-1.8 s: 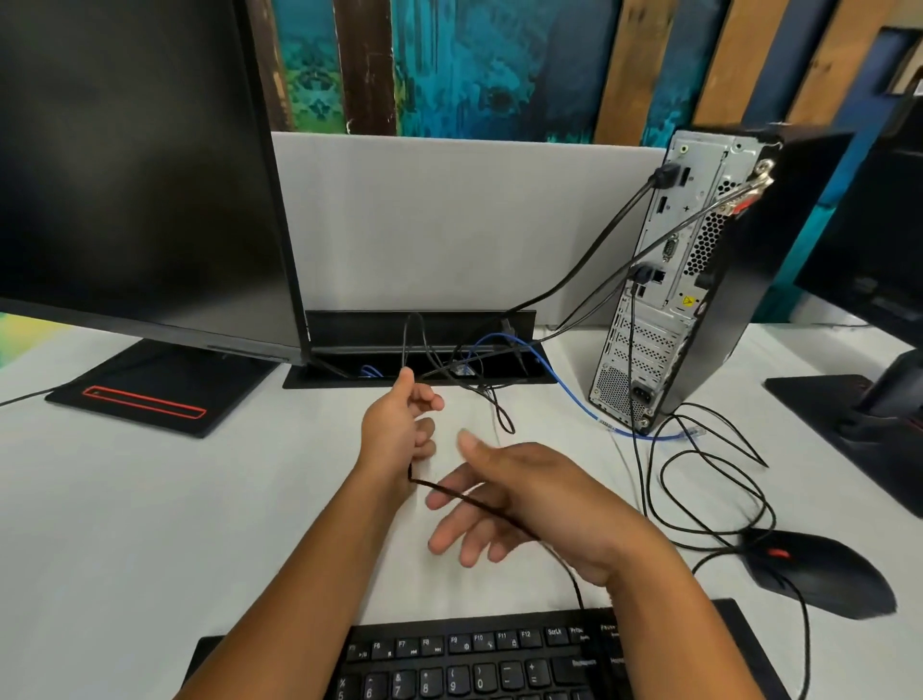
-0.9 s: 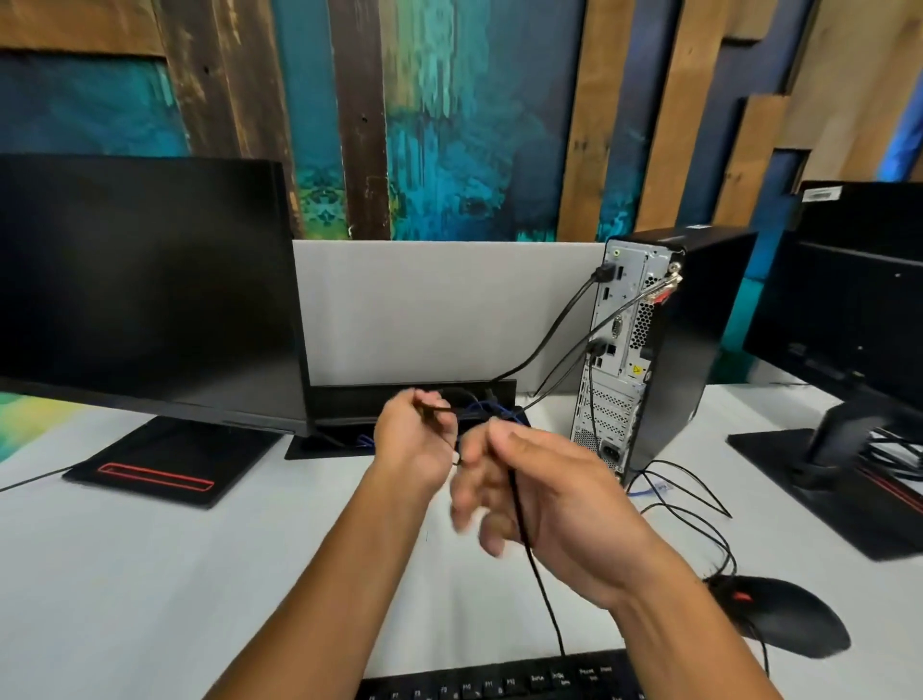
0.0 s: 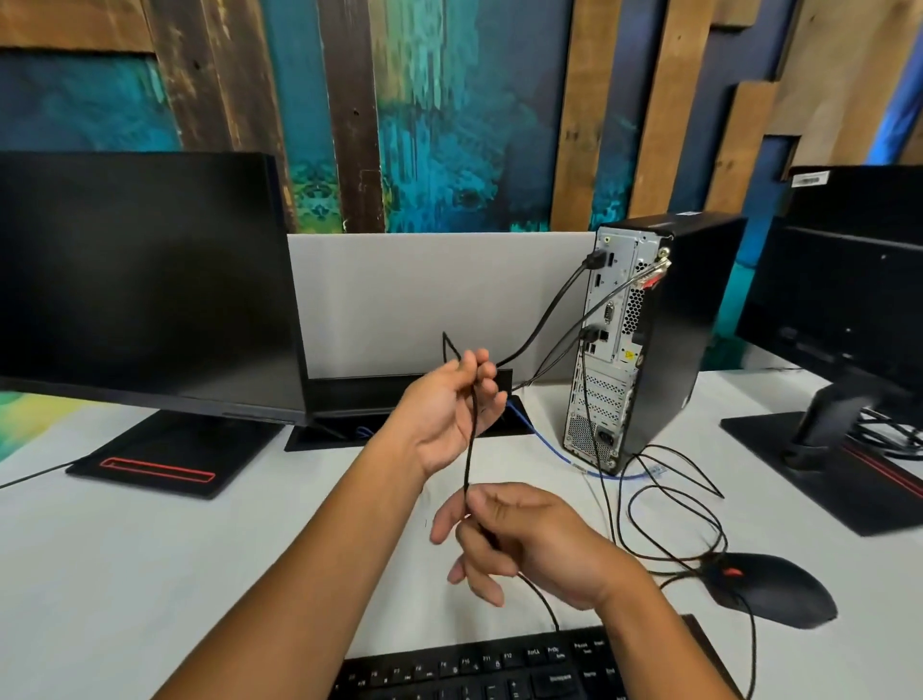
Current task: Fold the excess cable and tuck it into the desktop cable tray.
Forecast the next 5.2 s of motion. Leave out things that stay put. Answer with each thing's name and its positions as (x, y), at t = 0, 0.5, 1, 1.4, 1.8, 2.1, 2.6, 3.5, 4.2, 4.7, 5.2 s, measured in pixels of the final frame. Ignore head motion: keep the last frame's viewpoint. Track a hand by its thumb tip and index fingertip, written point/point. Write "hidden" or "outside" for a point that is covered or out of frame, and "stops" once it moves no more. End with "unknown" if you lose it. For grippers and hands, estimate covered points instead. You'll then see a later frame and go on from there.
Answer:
black keyboard cable: (472, 433) (534, 493) (446, 453) (530, 507) (462, 474) (499, 486) (483, 489) (466, 441) (473, 515) (444, 537) (476, 477)
left hand: (475, 361)/(489, 362) (519, 486)/(512, 475) (434, 394)/(443, 382) (513, 501)/(520, 495) (448, 421)/(472, 443) (496, 467)/(493, 498) (457, 434)/(459, 479) (457, 413)/(472, 477) (414, 467)/(413, 493) (366, 432)/(381, 447) (379, 434)/(372, 419)
right hand: (467, 481)/(442, 526) (593, 395)/(561, 385) (497, 517)/(498, 569) (571, 410)/(545, 425) (481, 513)/(483, 559) (515, 469)/(519, 507) (518, 481)/(510, 489) (440, 458)/(453, 496) (542, 423)/(528, 411) (462, 489)/(461, 514) (516, 463)/(501, 497)

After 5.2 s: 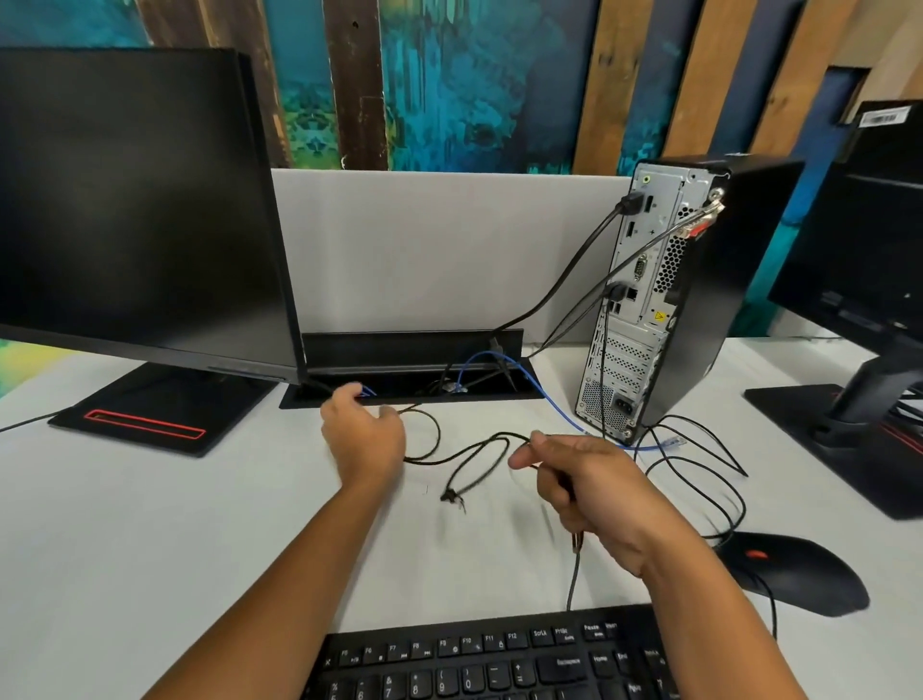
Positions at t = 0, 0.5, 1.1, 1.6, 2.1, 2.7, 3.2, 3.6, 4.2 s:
black keyboard cable: (483, 445) (534, 369) (568, 415) (558, 386) (543, 419) (534, 404) (593, 396) (533, 388) (585, 313)
left hand: (379, 394)/(371, 378) (476, 373)/(443, 413) (427, 457)/(451, 430) (579, 405)/(580, 434) (497, 308)/(519, 367) (438, 269)/(424, 332) (549, 398)/(512, 435) (520, 307)/(517, 331) (554, 401)/(539, 414)
right hand: (529, 433)/(511, 469) (608, 388)/(598, 392) (695, 321)/(681, 332) (534, 232)/(501, 241) (519, 236)/(464, 302) (562, 321)/(544, 338) (657, 260)/(622, 286) (539, 377)/(518, 427) (558, 338)/(538, 333)

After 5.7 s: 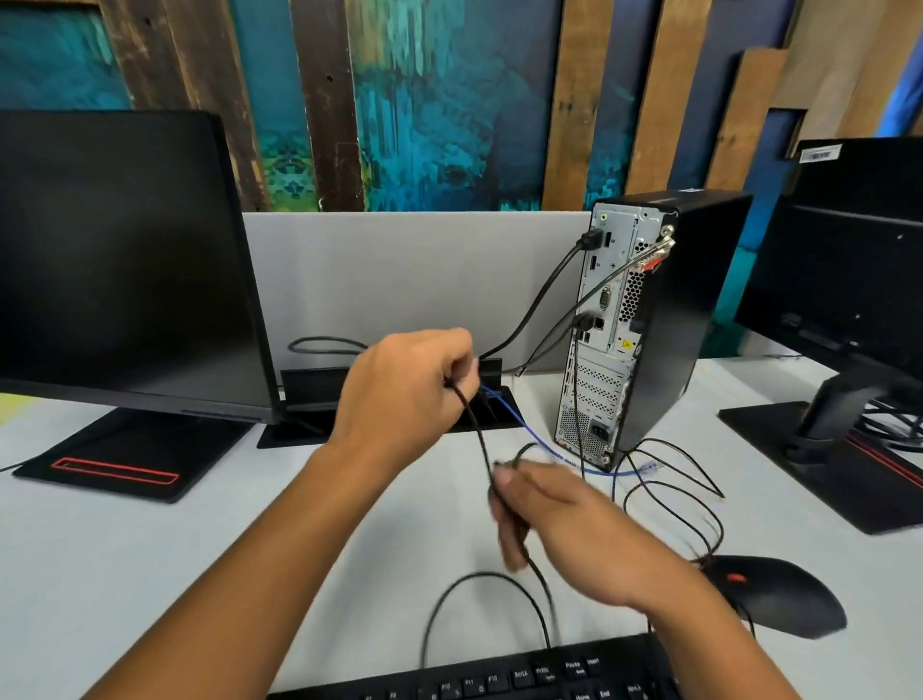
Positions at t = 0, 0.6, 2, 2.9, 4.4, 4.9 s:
black keyboard cable: (486, 455) (587, 426) (557, 496) (560, 405) (498, 457) (498, 458)
left hand: (464, 368)/(444, 378) (497, 500)/(469, 517) (476, 433)/(449, 464) (489, 430)/(482, 439) (430, 424)/(446, 421) (463, 422)/(456, 443)
right hand: (496, 475)/(500, 525) (622, 358)/(564, 355) (544, 510)/(545, 534) (530, 410)/(515, 419) (460, 416)/(456, 417) (476, 415)/(465, 421)

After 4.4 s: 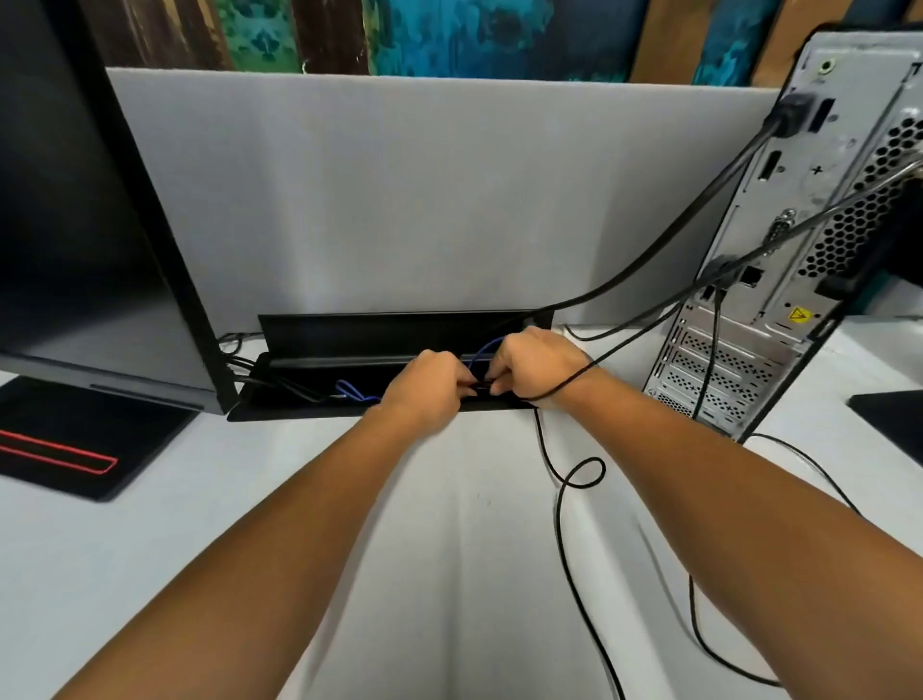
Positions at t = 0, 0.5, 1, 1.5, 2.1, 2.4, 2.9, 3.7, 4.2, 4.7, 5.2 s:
black keyboard cable: (542, 440) (545, 442) (560, 481) (564, 476) (563, 510) (534, 444) (493, 408) (530, 476) (526, 473) (537, 499) (508, 533)
left hand: (455, 392)/(476, 387) (499, 395)/(488, 421) (488, 400)/(495, 382) (500, 478)/(514, 475) (484, 459)/(519, 450) (481, 431)/(492, 439) (463, 390)/(483, 392) (486, 356)/(481, 398) (504, 376)/(503, 411) (488, 378)/(483, 398) (465, 480)/(459, 427)
right hand: (495, 385)/(490, 385) (517, 383)/(501, 390) (563, 427)/(562, 416) (511, 506)/(534, 543) (536, 436)/(504, 428) (515, 441)/(507, 424) (515, 415)/(505, 403) (477, 411)/(472, 406) (460, 402)/(485, 415) (474, 424)/(486, 378) (464, 556)/(464, 491)

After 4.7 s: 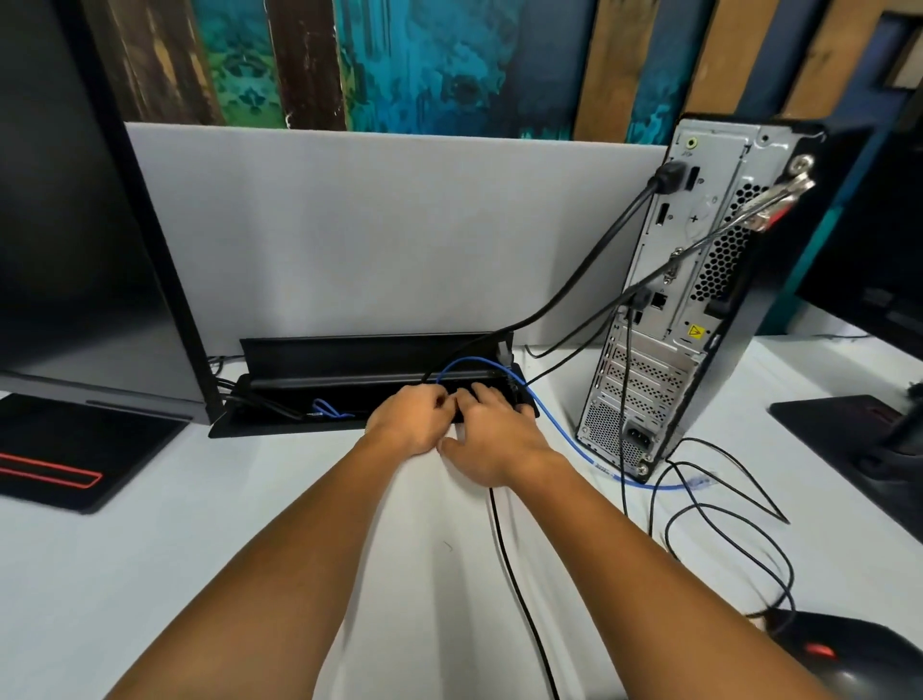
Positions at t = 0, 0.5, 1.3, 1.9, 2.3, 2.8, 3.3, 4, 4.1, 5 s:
black keyboard cable: (493, 498) (463, 522) (463, 522) (463, 522) (463, 522) (463, 522) (451, 515) (465, 481) stops
black keyboard: outside outside outside outside (327, 687) (370, 691) stops
left hand: (454, 394)/(450, 413) (431, 486)/(427, 439) outside/(425, 622) (352, 655)/(395, 621) (289, 626)/(328, 611) (404, 469)/(395, 422) (449, 458)/(458, 398) (452, 411)/(451, 421) (452, 405)/(458, 414) (442, 393)/(449, 408)
right hand: (440, 435)/(452, 394) (427, 550)/(429, 495) outside outside outside (493, 507)/(498, 455) (461, 442)/(462, 394) (452, 391)/(454, 415) (459, 398)/(456, 412) (456, 393)/(465, 434)

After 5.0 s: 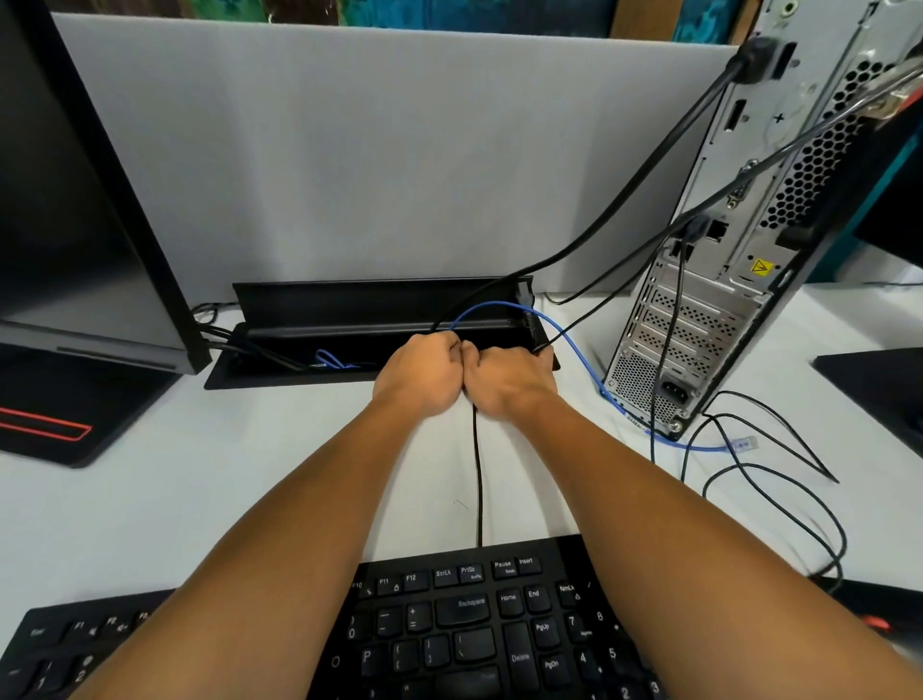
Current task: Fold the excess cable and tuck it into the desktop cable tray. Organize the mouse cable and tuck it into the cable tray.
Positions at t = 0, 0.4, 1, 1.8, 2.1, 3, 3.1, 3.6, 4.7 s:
black mouse cable: (743, 469) (743, 469) (743, 469) (743, 469) (743, 469) (743, 469) (743, 469) (681, 531) (720, 517)
left hand: (454, 343)/(461, 360) (458, 354)/(472, 362) (461, 359)/(488, 349) (445, 356)/(440, 355) (441, 354)/(446, 358) (452, 343)/(454, 356) (458, 350)/(465, 355) (654, 440)/(671, 418) (542, 521)/(445, 485)
right hand: (470, 343)/(479, 387) (474, 365)/(488, 360) (502, 364)/(498, 369) (467, 357)/(471, 360) (443, 361)/(460, 370) (470, 348)/(475, 366) (473, 352)/(474, 365) (710, 472)/(693, 486) (836, 696)/(852, 686)

